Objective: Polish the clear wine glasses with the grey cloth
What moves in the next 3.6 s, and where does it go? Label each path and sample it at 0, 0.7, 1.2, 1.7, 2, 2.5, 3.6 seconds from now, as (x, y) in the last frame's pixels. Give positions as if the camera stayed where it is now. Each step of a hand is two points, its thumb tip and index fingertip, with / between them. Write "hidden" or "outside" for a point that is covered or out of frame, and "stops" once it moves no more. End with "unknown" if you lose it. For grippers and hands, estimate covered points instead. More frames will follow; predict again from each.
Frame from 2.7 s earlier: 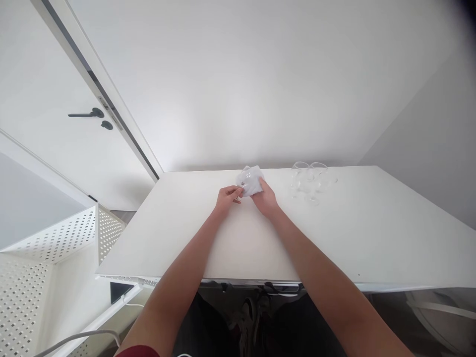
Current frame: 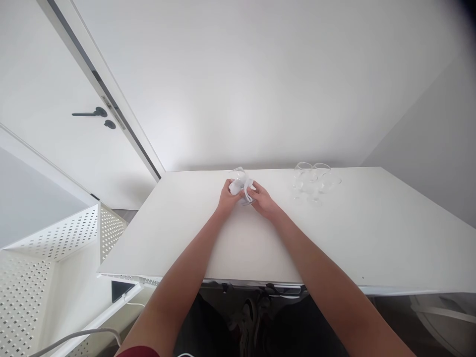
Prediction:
clear wine glass: (240, 178) (245, 178) (238, 183) (234, 186) stops
grey cloth: (242, 187) (247, 190) (245, 196) (241, 194) (240, 200) (239, 196) (241, 192)
left hand: (248, 191)/(238, 186) (245, 190)/(244, 182) (229, 180)/(236, 177) (231, 179)/(236, 177) (229, 178)/(238, 180) (229, 178)/(235, 177) (228, 178)/(234, 175)
right hand: (248, 188)/(244, 183) (250, 188)/(249, 184) (248, 186)/(245, 191) (240, 193)/(245, 194) (242, 191)/(242, 199) (241, 190)/(243, 196) (239, 195)/(244, 193)

